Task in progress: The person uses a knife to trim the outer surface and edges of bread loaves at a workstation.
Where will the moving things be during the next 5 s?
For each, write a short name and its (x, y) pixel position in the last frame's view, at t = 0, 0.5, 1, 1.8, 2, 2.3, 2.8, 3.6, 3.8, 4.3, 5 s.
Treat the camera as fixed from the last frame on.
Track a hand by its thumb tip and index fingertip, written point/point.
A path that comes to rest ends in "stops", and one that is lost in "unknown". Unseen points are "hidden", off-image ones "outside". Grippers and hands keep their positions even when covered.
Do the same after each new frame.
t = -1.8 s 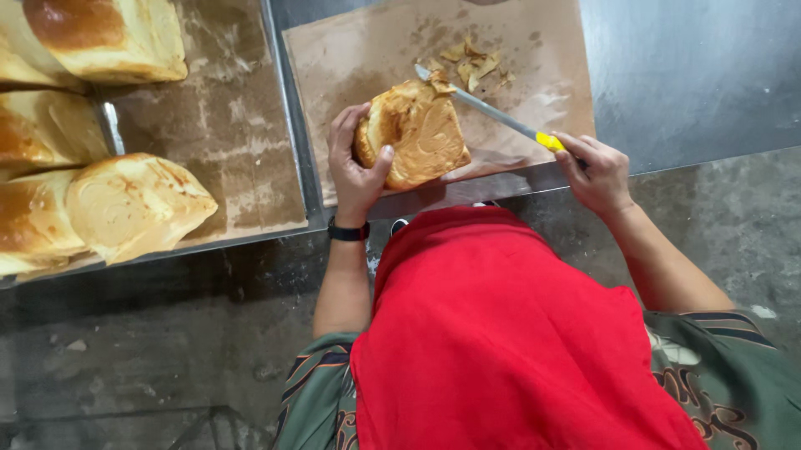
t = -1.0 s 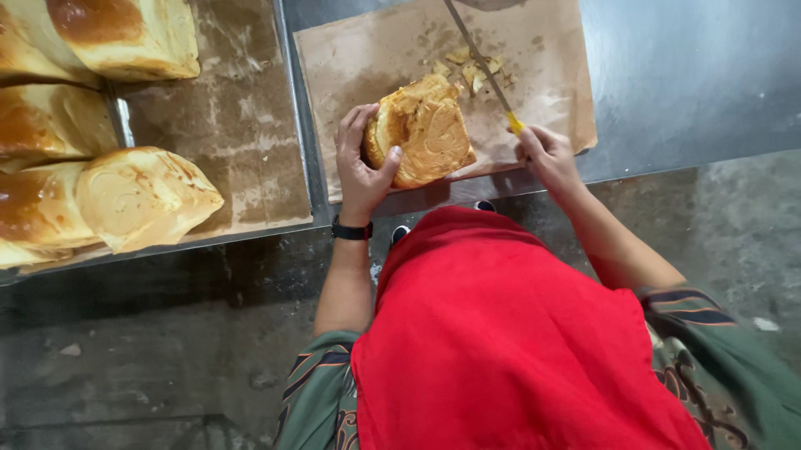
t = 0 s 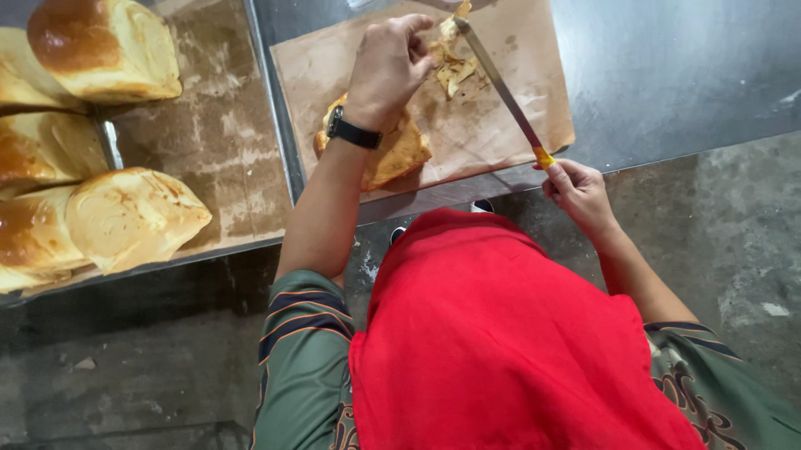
long knife with yellow and green handle: (518, 116) (518, 120) (543, 117) (517, 109) (450, 95) (410, 110) (446, 104) (491, 98) (462, 83) (442, 56) (362, 94)
golden bread loaf: (378, 145) (378, 145) (378, 145) (379, 115) (373, 126) (375, 125) (368, 120) (371, 109) (370, 111) (367, 115) (345, 146)
left hand: (437, 54)/(434, 30) (452, 52)/(450, 28) (448, 31)/(445, 16) (387, 162)/(320, 119) (383, 145)/(309, 112) (385, 147)/(316, 110) (384, 141)/(315, 106) (383, 149)/(317, 105) (386, 151)/(317, 107) (363, 147)/(309, 122) (296, 165)/(290, 139)
right hand: (552, 166)/(536, 168) (553, 167)/(543, 164) (572, 169)/(559, 168) (524, 123)/(533, 135) (486, 119)/(487, 104) (465, 128)/(462, 112) (494, 123)/(494, 110) (531, 123)/(532, 106) (502, 116)/(505, 101) (449, 104)/(443, 90) (383, 106)/(382, 95)

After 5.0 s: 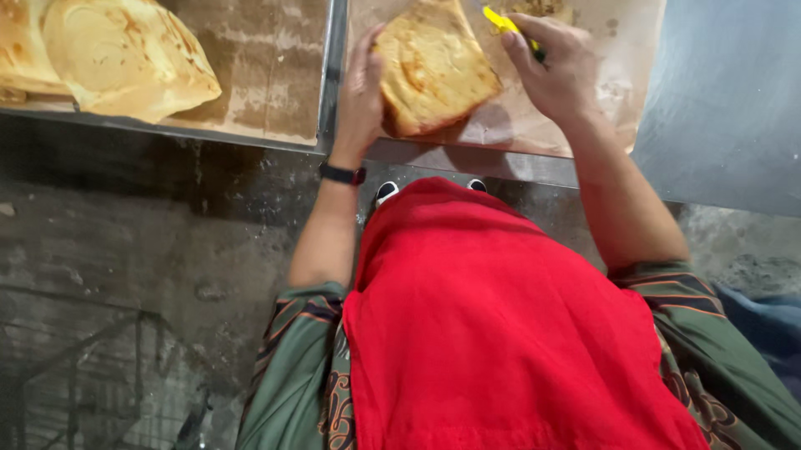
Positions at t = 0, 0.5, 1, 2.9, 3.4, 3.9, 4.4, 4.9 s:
long knife with yellow and green handle: (493, 18) (465, 39) (513, 54) (554, 52) (471, 75) (486, 76) (490, 57) (539, 104)
golden bread loaf: (433, 69) (439, 74) (443, 78) (442, 81) (450, 60) (450, 55) (447, 51) (445, 61)
left hand: (375, 63)/(375, 33) (402, 60)/(391, 32) (409, 66)/(401, 37) (449, 41)/(432, 5) (460, 100)/(403, 20) (458, 105)/(406, 24) stops
right hand: (510, 41)/(510, 30) (526, 69)/(535, 51) (560, 78)/(568, 58) (553, 74)/(552, 88) (526, 125)/(536, 108) (545, 129)/(558, 120) (548, 121)/(559, 110) (577, 148)/(585, 137)

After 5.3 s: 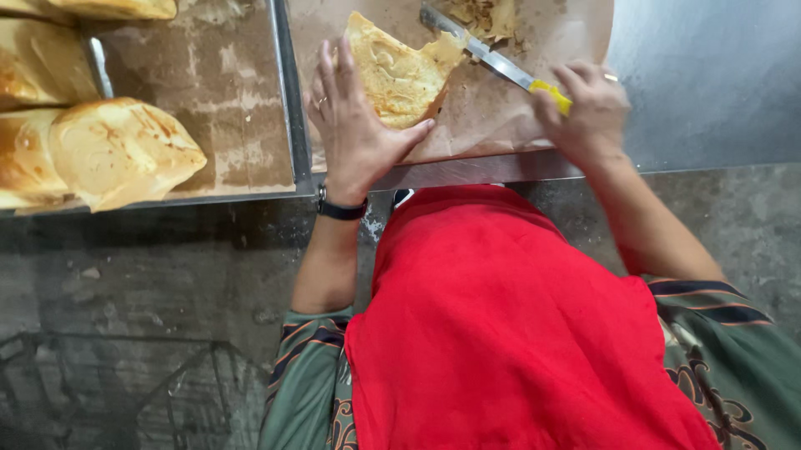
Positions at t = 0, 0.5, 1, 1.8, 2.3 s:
long knife with yellow and green handle: (507, 70) (481, 63) stops
golden bread loaf: (398, 75) (338, 117) (314, 135) (341, 133) (313, 85)
left hand: (426, 123)/(336, 34) (366, 171)/(267, 125) (338, 178)/(249, 157) (368, 196)/(270, 159) (343, 177)/(257, 146)
right hand: (531, 94)/(548, 70) (466, 19)/(466, 10) (385, 114)/(387, 97) (391, 81)/(372, 117) (362, 93)/(333, 25)

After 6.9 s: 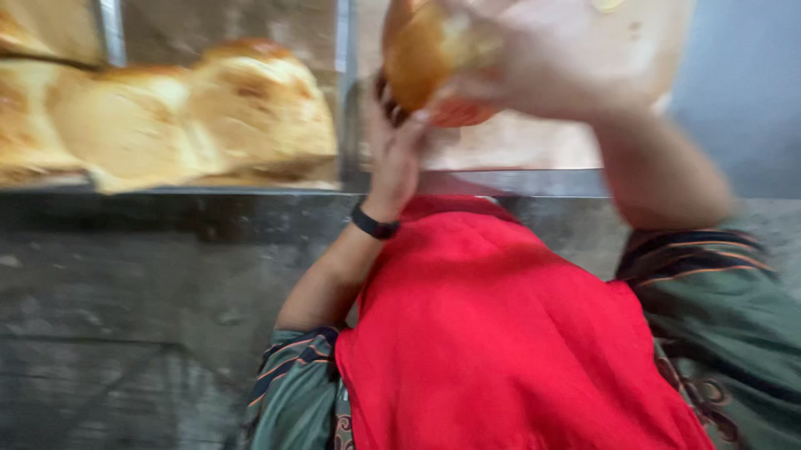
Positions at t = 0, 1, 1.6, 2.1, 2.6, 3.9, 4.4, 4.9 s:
long knife with yellow and green handle: hidden (464, 70) (453, 64) (489, 76) (528, 98) (436, 89) (476, 87) (487, 74)
golden bread loaf: (441, 60) (434, 91) (433, 90) (432, 101) (434, 105) (412, 55) (428, 64) (432, 69)
left hand: (423, 113)/(382, 66) (416, 90)/(383, 44) (415, 96)/(386, 50) (411, 103)/(391, 55) (414, 109)/(395, 58) (418, 102)/(350, 42) (446, 110)/(377, 53) (452, 125)/(391, 66)
right hand: (464, 77)/(466, 9) (517, 104)/(501, 83) (510, 99)/(498, 81) (538, 113)/(527, 88) (563, 135)/(558, 114) (486, 117)/(494, 91) (528, 118)/(538, 97) (529, 105)/(539, 84)

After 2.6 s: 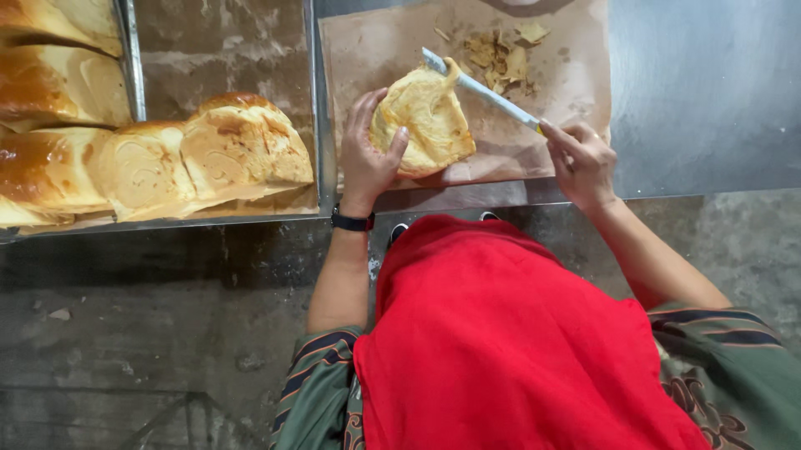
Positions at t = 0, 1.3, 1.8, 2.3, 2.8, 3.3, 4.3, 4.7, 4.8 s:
long knife with yellow and green handle: (511, 109) (423, 109) (460, 104) (471, 93) (495, 93) (534, 100) (535, 44) (545, 81) (567, 90)
golden bread loaf: (422, 122) (400, 84) (413, 89) (417, 93) (420, 96) stops
left hand: (405, 128)/(383, 88) (411, 124)/(346, 80) (435, 127)/(368, 85) (441, 139)/(381, 94) (442, 143)/(385, 101) stops
right hand: (549, 138)/(539, 119) (470, 128)/(474, 104) (512, 125)/(519, 106) (513, 114)/(519, 95) (537, 114)/(544, 99) (568, 126)/(574, 110) (529, 59)/(541, 44) (593, 94)/(595, 83) (618, 105)/(626, 91)

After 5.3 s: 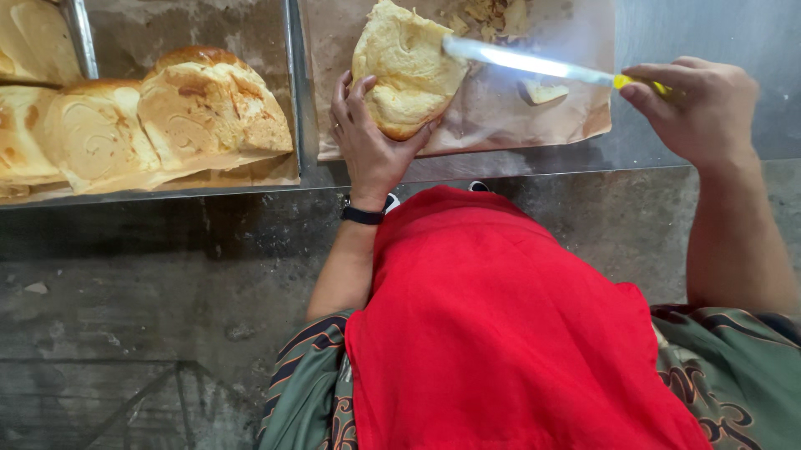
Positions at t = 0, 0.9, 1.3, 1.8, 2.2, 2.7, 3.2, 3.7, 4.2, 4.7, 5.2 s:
long knife with yellow and green handle: (576, 72) (512, 28) (413, 41) (400, 39) (414, 27) (451, 24) (464, 13) outside (433, 54) (469, 74) (439, 52)
golden bread loaf: (408, 70) (401, 81) (396, 69) (396, 67) (401, 67) (399, 74) (397, 78) (400, 75) (397, 61) (394, 51) (399, 55)
left hand: (433, 124)/(371, 78) (317, 103)/(363, 89) (358, 73)/(339, 44) (361, 72)/(346, 42) (365, 75)/(351, 42) (365, 78)/(351, 44) (362, 95)/(347, 56) (368, 100)/(348, 56) (411, 103)/(352, 56) (421, 99)/(355, 60) (419, 102)/(357, 64)
right hand: (629, 85)/(640, 72) (493, 74)/(479, 60) (459, 57)/(463, 45) (444, 55)/(456, 38) (459, 40)/(465, 18) (494, 42)/(493, 24) (441, 43)/(440, 21) (494, 5)/(502, 14) (481, 81)/(483, 58) (514, 100)/(522, 75) (490, 87)/(495, 61)

